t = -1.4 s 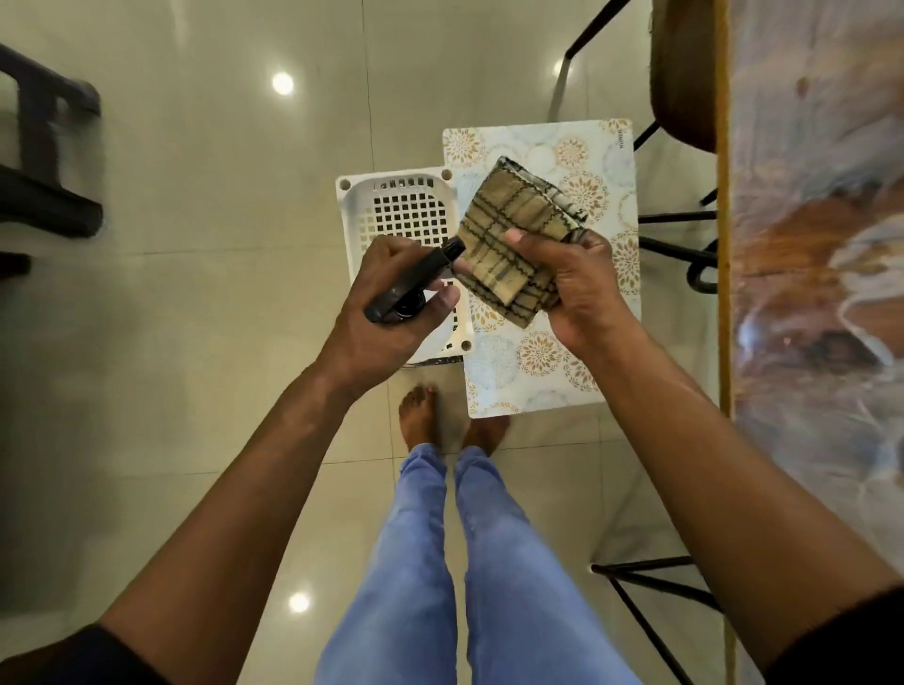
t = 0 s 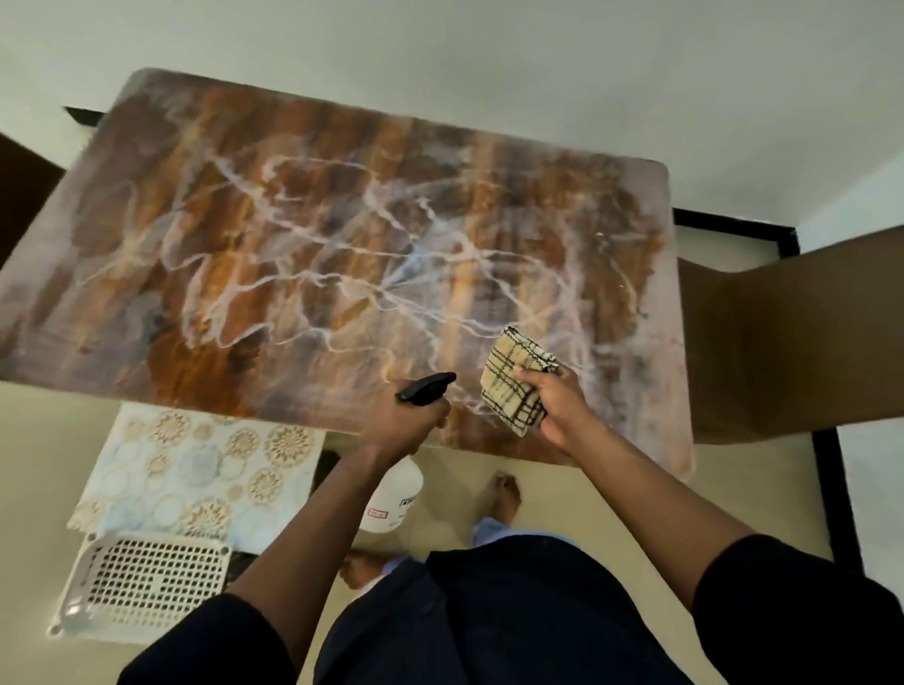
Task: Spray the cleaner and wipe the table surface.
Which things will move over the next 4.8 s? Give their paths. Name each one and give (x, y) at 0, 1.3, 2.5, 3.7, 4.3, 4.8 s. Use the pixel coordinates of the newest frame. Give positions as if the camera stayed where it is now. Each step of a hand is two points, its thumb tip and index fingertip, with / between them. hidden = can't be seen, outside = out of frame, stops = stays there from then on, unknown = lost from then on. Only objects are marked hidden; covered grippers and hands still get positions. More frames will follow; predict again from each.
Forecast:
checkered beige cloth: (517, 379) (728, 397) (639, 389) (655, 431) (661, 426) (663, 369)
white spray bottle with black trigger: (397, 466) (535, 424) (535, 408) (536, 409) (541, 393) (543, 389)
left hand: (441, 406)/(456, 377) (588, 408)/(602, 407) (585, 382)/(598, 364) (589, 388)/(586, 395) (600, 379)/(594, 387) (591, 370)/(588, 377)
right hand: (512, 377)/(513, 364) (714, 415)/(738, 391) (615, 411)/(621, 367) (622, 453)/(638, 422) (628, 440)/(650, 416) (630, 377)/(649, 356)

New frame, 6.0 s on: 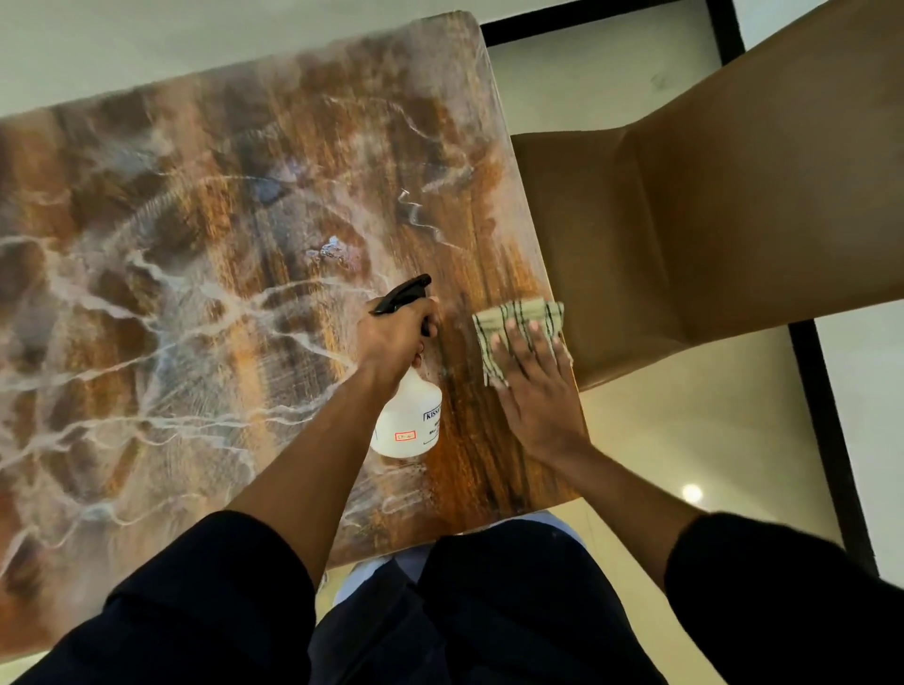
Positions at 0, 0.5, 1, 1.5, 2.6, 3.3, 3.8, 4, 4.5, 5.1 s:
checkered beige cloth: (518, 336) (525, 237) (549, 296) (527, 270) (471, 234) (427, 218) (476, 230) (497, 200) (516, 162) (540, 256)
white spray bottle with black trigger: (408, 384) (419, 389) (433, 392) (416, 381) (385, 338) (374, 332) (389, 319) (396, 320) (407, 322) (431, 348)
left hand: (429, 307)/(434, 325) (442, 313)/(447, 327) (464, 315)/(465, 334) (431, 309)/(435, 310) (382, 249)/(374, 226) (371, 248)/(372, 240) (388, 237)/(389, 217) (396, 238)/(395, 244) (417, 232)/(413, 238) (442, 265)/(438, 265)
right hand: (503, 378)/(504, 332) (498, 271)/(506, 228) (524, 332)/(531, 289) (501, 311)/(505, 267) (456, 277)/(450, 234) (411, 263)/(405, 222) (462, 274)/(460, 232) (476, 238)/(478, 197) (490, 197)/(500, 161) (514, 290)/(526, 249)

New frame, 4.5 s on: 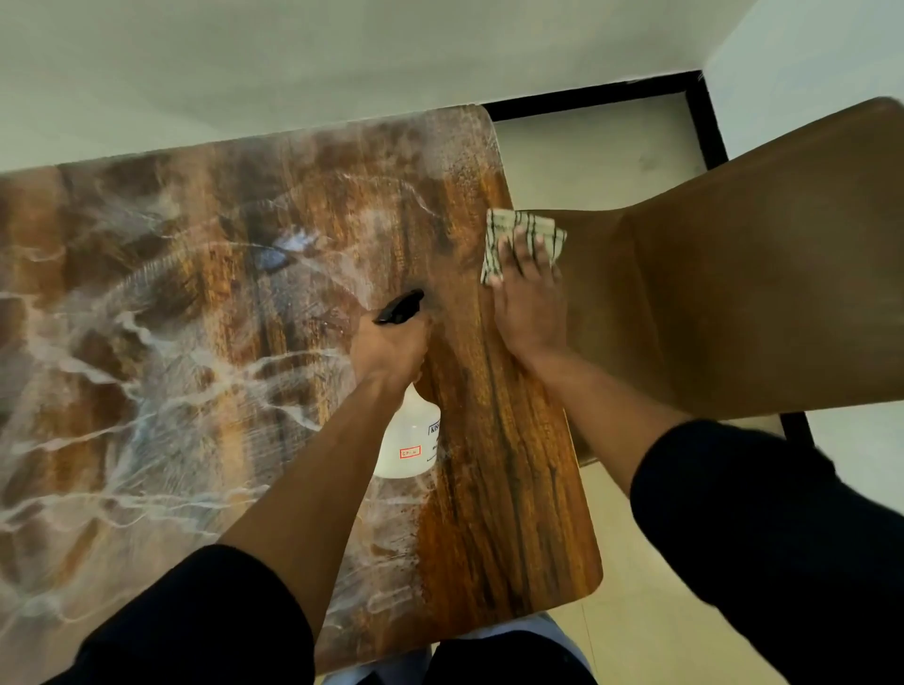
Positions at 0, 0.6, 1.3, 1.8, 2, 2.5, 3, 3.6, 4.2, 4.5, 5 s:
checkered beige cloth: (523, 246) (545, 338) (499, 200) (465, 184) (449, 144) (458, 188) (496, 162) (473, 122) (404, 210) (427, 156) (316, 200)
white spray bottle with black trigger: (408, 401) (431, 427) (395, 329) (371, 316) (371, 326) (394, 312) (396, 314) (383, 327) (325, 324) (276, 341) (232, 316)
left hand: (424, 311)/(419, 315) (446, 342)/(441, 340) (391, 241)/(389, 252) (371, 235)/(361, 216) (372, 244)/(365, 227) (394, 231)/(392, 234) (397, 234)/(400, 243) (381, 245)/(379, 248) (318, 243)/(311, 215) (267, 251)/(263, 235) (221, 235)/(215, 230)
right hand: (496, 277)/(507, 242) (519, 371)/(531, 329) (474, 233)/(478, 197) (437, 219)/(443, 179) (419, 176)/(425, 140) (445, 223)/(438, 187) (470, 193)/(480, 157) (443, 147)/(449, 107) (399, 251)/(386, 209) (399, 184)/(403, 141) (314, 237)/(302, 202)

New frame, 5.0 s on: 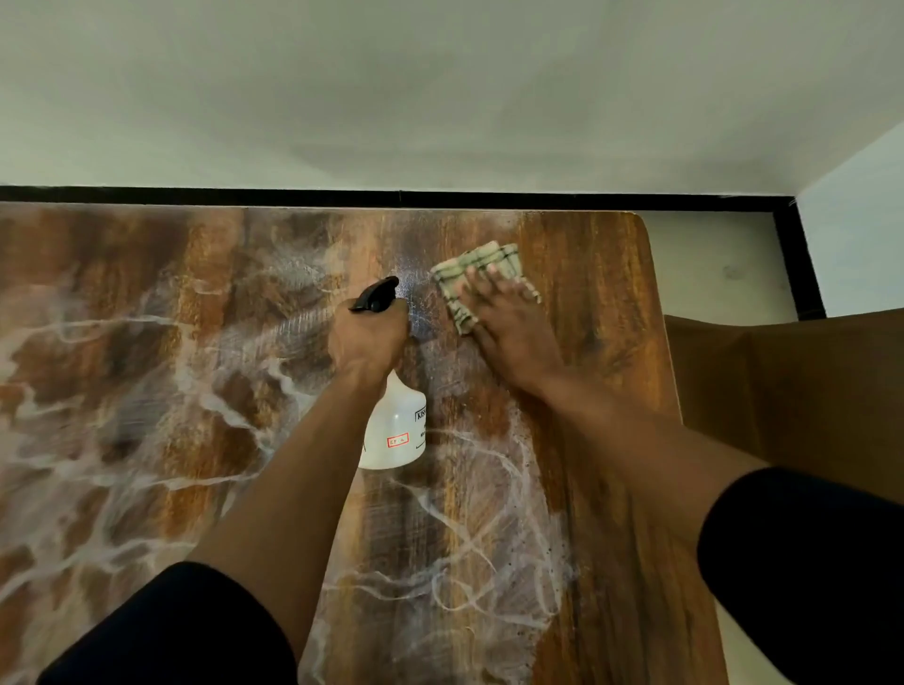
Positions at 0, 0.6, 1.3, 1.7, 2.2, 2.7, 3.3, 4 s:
checkered beige cloth: (482, 284) (405, 266) (454, 221) (477, 223) (567, 235) (488, 356) (400, 362) (285, 301)
white spray bottle with black trigger: (391, 390) (348, 401) (332, 400) (375, 393) (424, 409) (398, 453) (338, 464) (257, 418)
left hand: (398, 307)/(399, 304) (354, 311)/(355, 311) (340, 314)/(340, 293) (386, 309)/(383, 294) (431, 321)/(431, 306) (406, 368)/(405, 352) (340, 374)/(345, 366) (251, 328)/(254, 320)
right hand: (474, 319)/(464, 282) (383, 304)/(377, 264) (424, 242)/(427, 204) (454, 247)/(456, 210) (533, 261)/(541, 223) (479, 399)/(471, 356) (379, 414)/(370, 368) (279, 365)/(267, 327)

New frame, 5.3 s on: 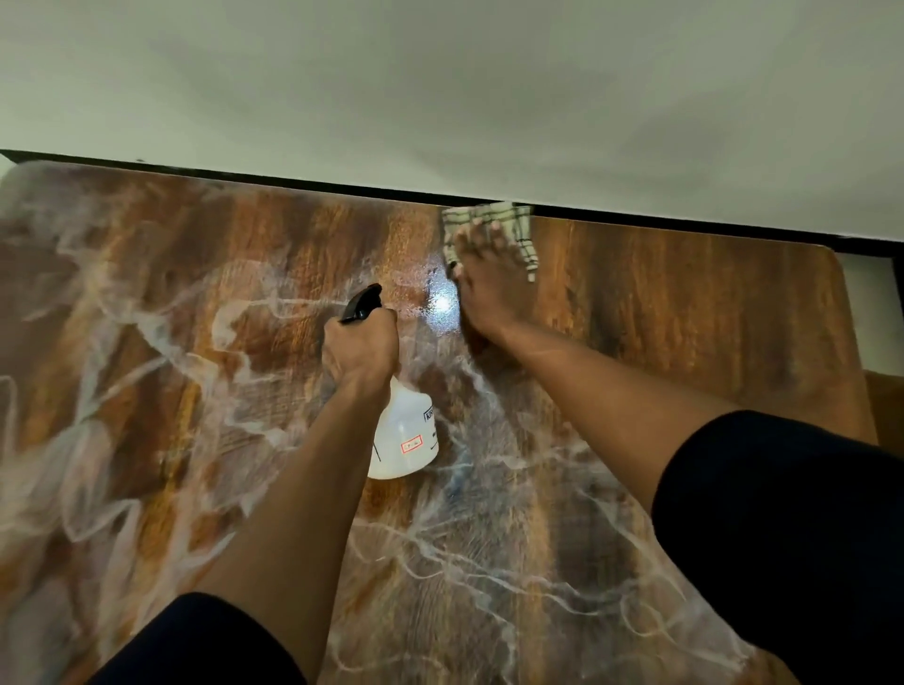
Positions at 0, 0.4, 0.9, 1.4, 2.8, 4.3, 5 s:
checkered beige cloth: (489, 240) (470, 224) (326, 301) (507, 294) (378, 305) (348, 196) (443, 216)
white spray bottle with black trigger: (397, 398) (360, 399) (323, 419) (372, 451) (309, 517) (233, 396) (260, 377)
left hand: (388, 316)/(386, 309) (337, 321)/(339, 297) (308, 343)/(313, 337) (361, 367)/(357, 361) (281, 426)/(279, 402) (213, 314)/(221, 303) (242, 287)/(248, 283)
right hand: (460, 266)/(464, 227) (447, 248)/(442, 213) (319, 372)/(310, 330) (475, 317)/(482, 280) (362, 335)/(349, 299) (324, 217)/(324, 182) (416, 234)/(431, 202)

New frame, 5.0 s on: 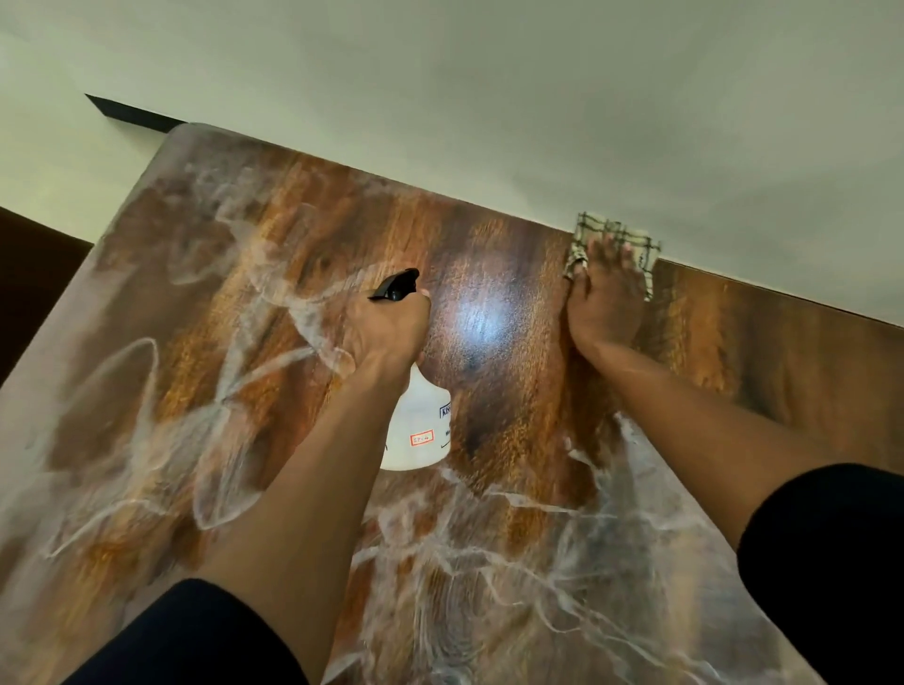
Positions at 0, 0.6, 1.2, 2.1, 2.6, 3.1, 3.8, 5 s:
checkered beige cloth: (613, 254) (454, 217) (491, 224) (427, 217) (304, 200) (257, 213) (183, 204) (136, 168)
white spray bottle with black trigger: (414, 387) (345, 374) (341, 374) (272, 356) (235, 354) (203, 355) (179, 362) (162, 340)
left hand: (424, 293)/(411, 288) (345, 292)/(341, 271) (338, 291)/(331, 296) (254, 276)/(265, 260) (202, 267)/(226, 260) (177, 271)/(188, 266) (148, 273)/(158, 276) (130, 254)/(147, 252)
right hand: (583, 267)/(598, 238) (421, 229)/(428, 199) (468, 243)/(472, 211) (398, 229)/(402, 196) (294, 226)/(277, 194) (244, 247)/(226, 213) (189, 233)/(159, 202) (129, 191)/(105, 169)

